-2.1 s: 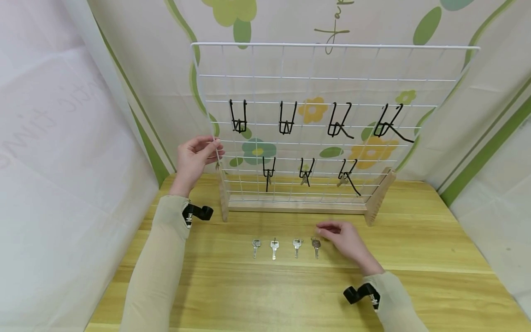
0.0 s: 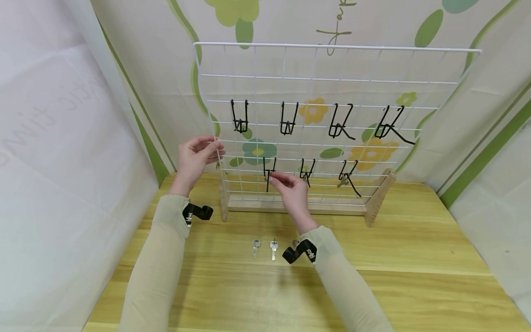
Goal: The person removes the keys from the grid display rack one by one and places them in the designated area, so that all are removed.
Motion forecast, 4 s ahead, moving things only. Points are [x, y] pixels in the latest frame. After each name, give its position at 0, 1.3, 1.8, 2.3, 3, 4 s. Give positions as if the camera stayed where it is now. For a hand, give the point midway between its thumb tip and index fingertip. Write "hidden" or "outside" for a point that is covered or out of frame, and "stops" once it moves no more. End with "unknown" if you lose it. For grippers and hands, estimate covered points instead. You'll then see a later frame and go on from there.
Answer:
silver key with ring: [270, 181] [267, 190] [268, 199] [267, 209] [259, 248] [257, 275]
right hand: [270, 176] [271, 183] [271, 192] [271, 203] [263, 242] [260, 267]

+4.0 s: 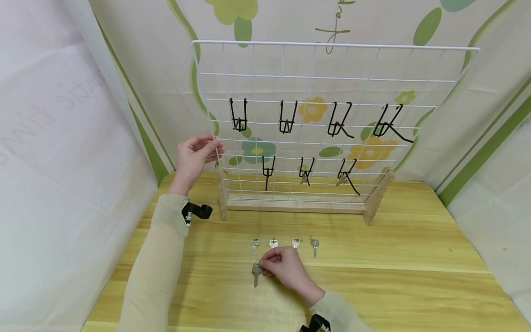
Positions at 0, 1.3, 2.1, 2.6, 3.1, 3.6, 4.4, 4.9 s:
silver key with ring: [304, 178] [304, 178] [304, 178] [304, 178] [304, 180] [304, 180] [306, 183] [303, 189]
right hand: [259, 266] [260, 267] [279, 234] [307, 190] [310, 176] [307, 176] [309, 178] [309, 184]

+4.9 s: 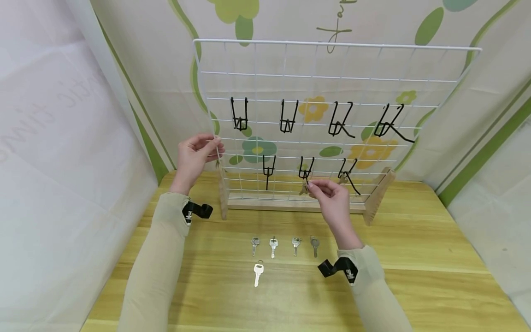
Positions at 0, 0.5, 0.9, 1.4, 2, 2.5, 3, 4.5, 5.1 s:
silver key with ring: [304, 189] [307, 195] [302, 215] [290, 244] [282, 273] stops
right hand: [310, 184] [313, 189] [308, 210] [294, 241] [282, 265] [284, 266] [293, 254] [348, 176] [348, 176]

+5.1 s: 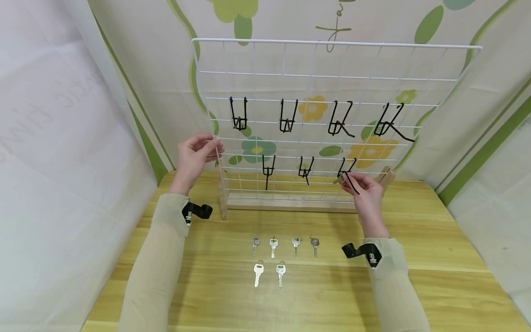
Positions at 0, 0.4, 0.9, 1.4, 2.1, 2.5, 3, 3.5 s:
silver key with ring: [339, 180] [339, 181] [342, 188] [345, 194] [346, 209] [329, 228] [309, 263] [304, 272]
right hand: [348, 175] [349, 177] [351, 184] [353, 191] [354, 205] [335, 227] [312, 256] [305, 264]

